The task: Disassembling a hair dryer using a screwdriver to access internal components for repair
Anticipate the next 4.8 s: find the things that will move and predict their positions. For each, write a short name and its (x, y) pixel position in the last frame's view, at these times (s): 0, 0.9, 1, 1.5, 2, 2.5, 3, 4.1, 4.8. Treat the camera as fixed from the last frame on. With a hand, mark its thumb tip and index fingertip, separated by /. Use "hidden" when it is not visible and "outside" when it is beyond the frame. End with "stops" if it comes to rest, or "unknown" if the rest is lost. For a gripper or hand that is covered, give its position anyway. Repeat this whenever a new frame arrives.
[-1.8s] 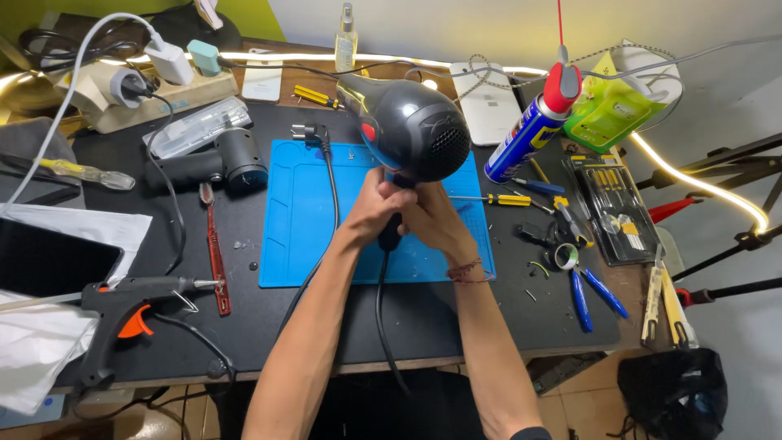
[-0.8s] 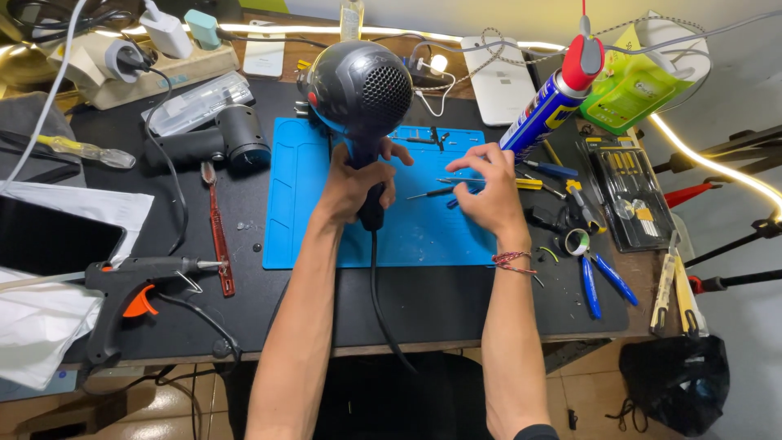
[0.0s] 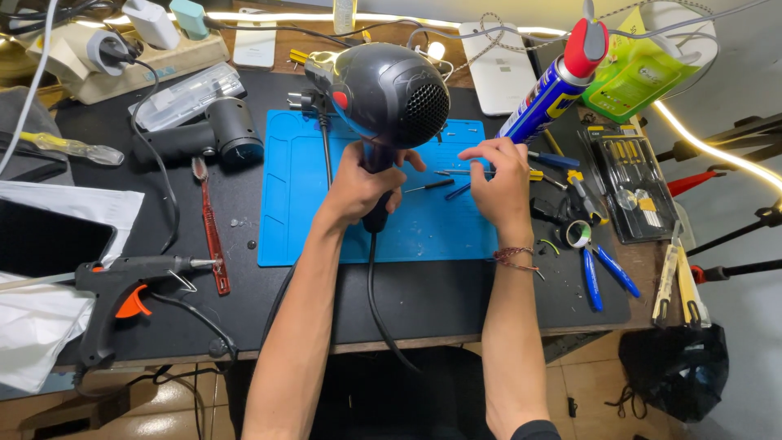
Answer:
black hair dryer: (386, 100) (358, 95) (347, 92) (332, 88) (324, 80) (309, 71) (308, 75) (288, 87) (338, 92)
tiny silver screw: hidden hidden hidden hidden hidden (399, 199) (383, 205) hidden hidden
left hand: (403, 178)/(399, 164) (388, 177)/(382, 163) (379, 173)/(373, 158) (370, 169)/(371, 156) (384, 156)/(374, 143) (382, 142)/(367, 140) (379, 142)/(365, 139) (366, 162)/(351, 149) (400, 173)/(386, 161)
right hand: (477, 163)/(461, 162) (426, 169)/(416, 164) (417, 171)/(408, 165) (389, 167)/(380, 151) (384, 160)/(382, 158) (394, 206)/(401, 197) (378, 214)/(385, 208) (531, 129)/(537, 125) (415, 172)/(420, 164)

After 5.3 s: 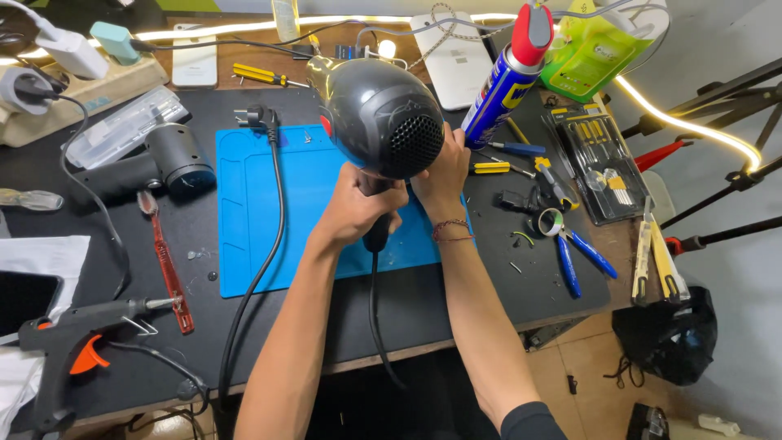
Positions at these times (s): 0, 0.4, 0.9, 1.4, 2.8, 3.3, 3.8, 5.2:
black hair dryer: (380, 120) (362, 119) (335, 120) (328, 121) (325, 117) (326, 95) (312, 92) (352, 99)
left hand: (409, 195)/(398, 192) (407, 191)/(395, 184) (394, 191)/(378, 184) (389, 194)/(375, 185) (387, 191)/(371, 185) (378, 166)/(366, 166) (373, 169)/(358, 159) (393, 176)/(388, 178)
right hand: (419, 151)/(425, 150) (415, 135)/(419, 139) (443, 130)/(437, 119) (439, 139)/(436, 126) (433, 140)/(430, 142) (428, 142)/(430, 145) (409, 128)/(416, 135) (357, 162)/(362, 164)

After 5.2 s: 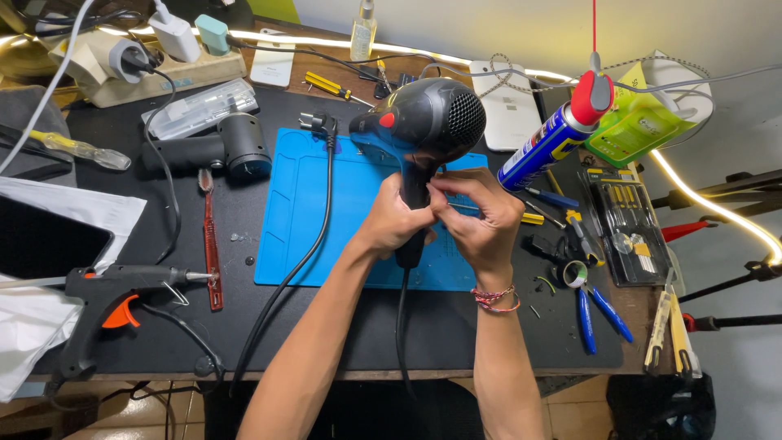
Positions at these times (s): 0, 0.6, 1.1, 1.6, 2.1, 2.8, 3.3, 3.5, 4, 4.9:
black hair dryer: (424, 125) (425, 125) (423, 121) (421, 120) (422, 122) (407, 115) (384, 107) (390, 108) (387, 108) (393, 112)
tiny silver screw: hidden hidden hidden hidden hidden (455, 174) (419, 222) (422, 222) (413, 239) (418, 248)
left hand: (447, 201)/(440, 202) (441, 200)/(439, 200) (442, 206)/(432, 185) (442, 205)/(430, 187) (447, 204)/(434, 185) (442, 198)/(428, 180) (415, 158)/(418, 167) (419, 160)/(426, 167) (417, 160)/(429, 164) (425, 165)/(434, 169)
right hand: (426, 182)/(432, 184) (427, 183)/(432, 184) (486, 177)/(473, 167) (477, 183)/(478, 176) (474, 182)/(477, 187) (454, 178)/(457, 174) (425, 226)/(426, 215) (433, 229)/(437, 217) (412, 239)/(413, 239) (427, 240)/(421, 249)

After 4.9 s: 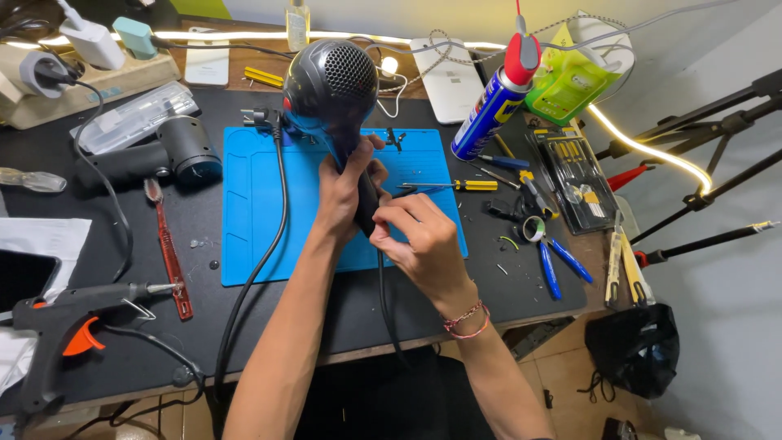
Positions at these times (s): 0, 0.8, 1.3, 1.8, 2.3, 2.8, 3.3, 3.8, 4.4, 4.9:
black hair dryer: (330, 93) (335, 98) (336, 99) (392, 94) (464, 89) (436, 80) (371, 85) (344, 84) (348, 86) (349, 90)
slim black precision screwdriver: (501, 178) (501, 178) (501, 178) (501, 178) (508, 179) (526, 172) (464, 208) (438, 214) (430, 210) (414, 208)
left hand: (370, 140)/(381, 145) (374, 140)/(386, 145) (374, 143)/(386, 148) (432, 145)/(433, 151) (495, 144)/(491, 147) (468, 143)/(463, 146) (415, 134)/(418, 143) (394, 128)/(397, 137) stops
right hand: (382, 212)/(376, 220) (385, 218)/(382, 221) (385, 220)/(383, 222) (420, 229)/(436, 227) (516, 192)/(516, 183) (539, 187)/(535, 180) (477, 209)/(465, 206) (446, 214)/(443, 214) (433, 210)/(434, 211) (417, 206)/(437, 206)

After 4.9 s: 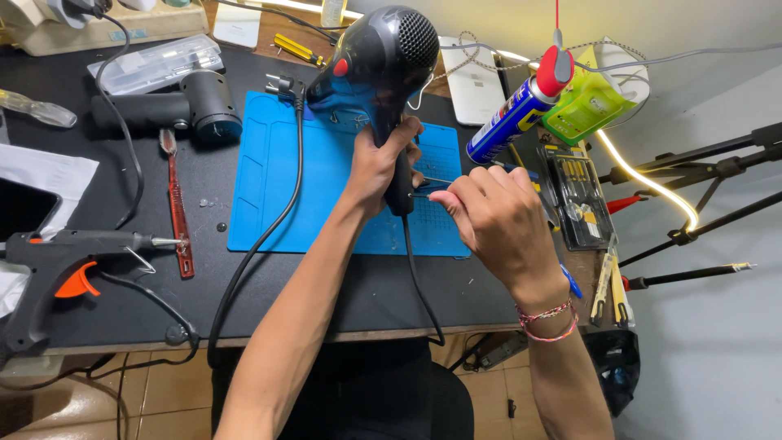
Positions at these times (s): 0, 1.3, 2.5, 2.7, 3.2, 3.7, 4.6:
black hair dryer: (381, 66) (395, 77) (398, 81) (411, 85) (413, 85) stops
slim black precision screwdriver: (430, 196) hidden (440, 213) (433, 212) (445, 216) (462, 223) hidden
left hand: (420, 117)/(418, 124) (432, 130)/(427, 140) (435, 136)/(426, 144) (444, 141)/(431, 148) (445, 146)/(429, 156) (447, 148)/(434, 157) (444, 146)/(436, 160)
right hand: (435, 194)/(454, 198) (446, 208)/(455, 221) (454, 214)/(457, 223) (459, 215)/(454, 223) (461, 217)/(459, 223) (447, 223)/(455, 225) (453, 219)/(448, 219)

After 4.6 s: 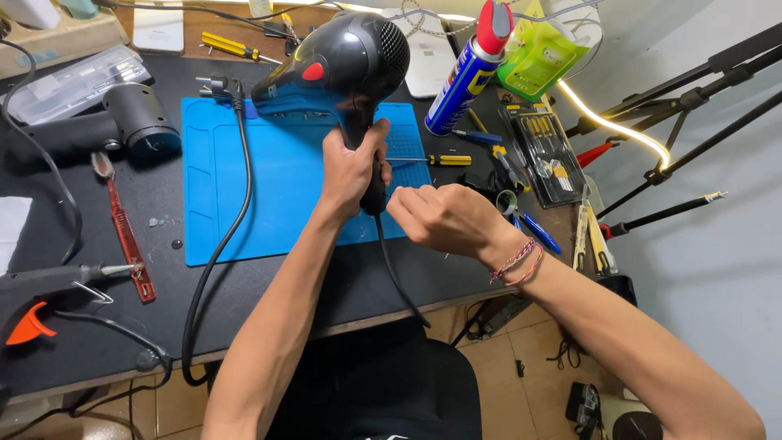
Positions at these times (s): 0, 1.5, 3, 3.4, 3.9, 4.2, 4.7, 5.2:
black hair dryer: (345, 68) (364, 71) (374, 74) (353, 66) (351, 63) (344, 64) (362, 69) (357, 67)
left hand: (386, 122)/(382, 138) (401, 127)/(388, 141) (410, 134)/(393, 141) (395, 125)/(387, 144) (393, 119)/(384, 141) (389, 116)/(384, 153) (400, 129)/(389, 146) (396, 128)/(386, 143)
right hand: (407, 196)/(402, 197) (402, 203)/(409, 209) (408, 203)/(420, 212) (420, 199)/(420, 203) (402, 197)/(412, 209) (411, 199)/(404, 201) (400, 207)/(411, 205) (396, 201)/(405, 209)

